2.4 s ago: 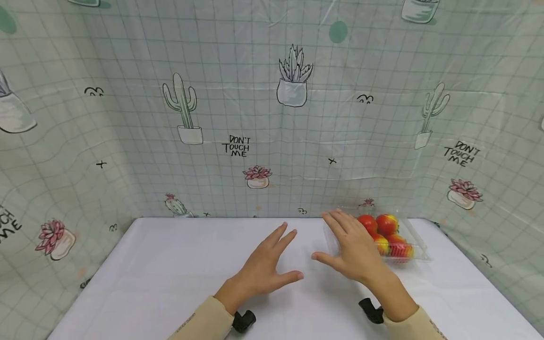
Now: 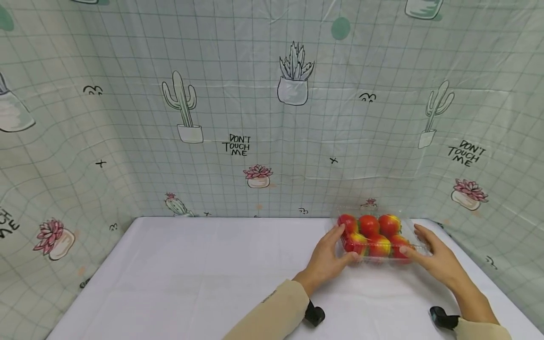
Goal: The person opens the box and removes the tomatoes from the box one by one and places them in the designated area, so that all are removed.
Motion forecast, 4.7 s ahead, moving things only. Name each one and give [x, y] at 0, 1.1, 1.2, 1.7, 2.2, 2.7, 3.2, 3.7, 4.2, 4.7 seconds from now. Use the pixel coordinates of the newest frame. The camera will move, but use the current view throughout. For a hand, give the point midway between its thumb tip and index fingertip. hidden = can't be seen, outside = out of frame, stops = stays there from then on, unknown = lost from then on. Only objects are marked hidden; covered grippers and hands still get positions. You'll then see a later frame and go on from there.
clear plastic clamshell box of tomatoes: [377, 237] [363, 237] [359, 237] [344, 238] [331, 239] [322, 240] [313, 240] [302, 240] [296, 240] [291, 240]
left hand: [351, 237] [337, 235] [334, 235] [319, 237] [304, 240] [294, 242] [284, 242] [275, 243] [268, 244] [263, 245]
right hand: [409, 232] [394, 234] [389, 234] [375, 235] [362, 239] [352, 240] [343, 240] [334, 240] [326, 241] unknown

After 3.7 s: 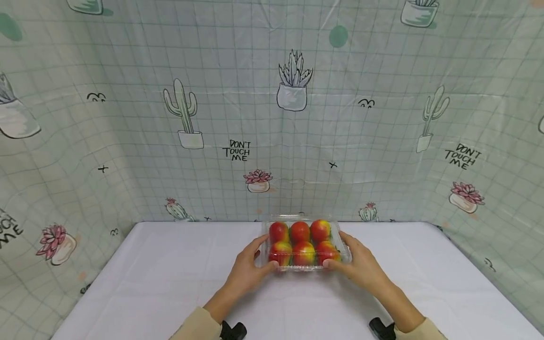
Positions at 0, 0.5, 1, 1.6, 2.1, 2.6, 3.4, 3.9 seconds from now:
clear plastic clamshell box of tomatoes: [303, 244] [296, 244] [291, 244] [285, 245] [277, 245] stops
left hand: [275, 247] [268, 248] [263, 248] [258, 249] [250, 250] [247, 250] [243, 256] [244, 257]

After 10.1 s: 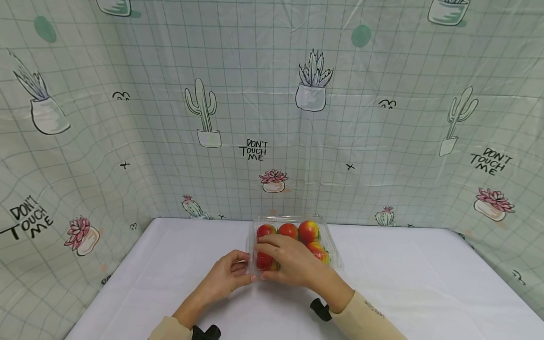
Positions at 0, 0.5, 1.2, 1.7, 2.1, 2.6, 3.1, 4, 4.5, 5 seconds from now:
left hand: [256, 266] [255, 263] [258, 258] [270, 254] [282, 254] [297, 251] [311, 249] [328, 248] [337, 250] [331, 254]
right hand: [261, 261] [270, 260] [296, 259] [321, 252] [331, 249] [332, 250] [331, 252] [331, 252] [334, 253] [331, 257]

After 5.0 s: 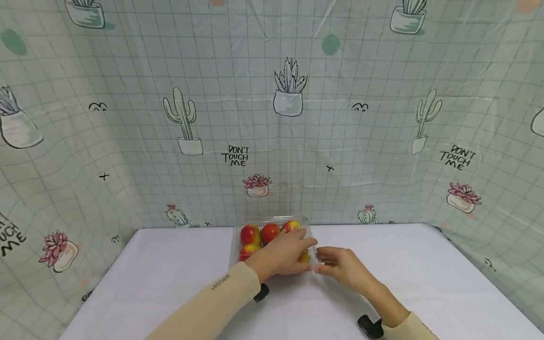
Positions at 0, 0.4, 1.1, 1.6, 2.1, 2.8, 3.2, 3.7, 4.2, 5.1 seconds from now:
left hand: [316, 253] [313, 256] [313, 255] [312, 255] [312, 254] [312, 255] [312, 256] [312, 252] [303, 252] [242, 247]

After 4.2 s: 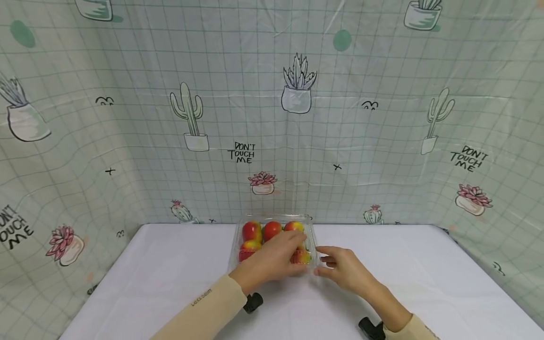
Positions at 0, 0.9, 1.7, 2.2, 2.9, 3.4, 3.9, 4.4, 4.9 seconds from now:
clear plastic clamshell box of tomatoes: [273, 244] [273, 244] [273, 244] [274, 246] [278, 256] [280, 265] [281, 272] stops
left hand: [308, 252] [248, 245] [244, 247] [245, 253] [244, 266] [244, 277] [239, 276] [238, 274] [237, 262]
right hand: [315, 257] [315, 257] [315, 254] [317, 256] [322, 267] [327, 278] [331, 277] [333, 268] [333, 258]

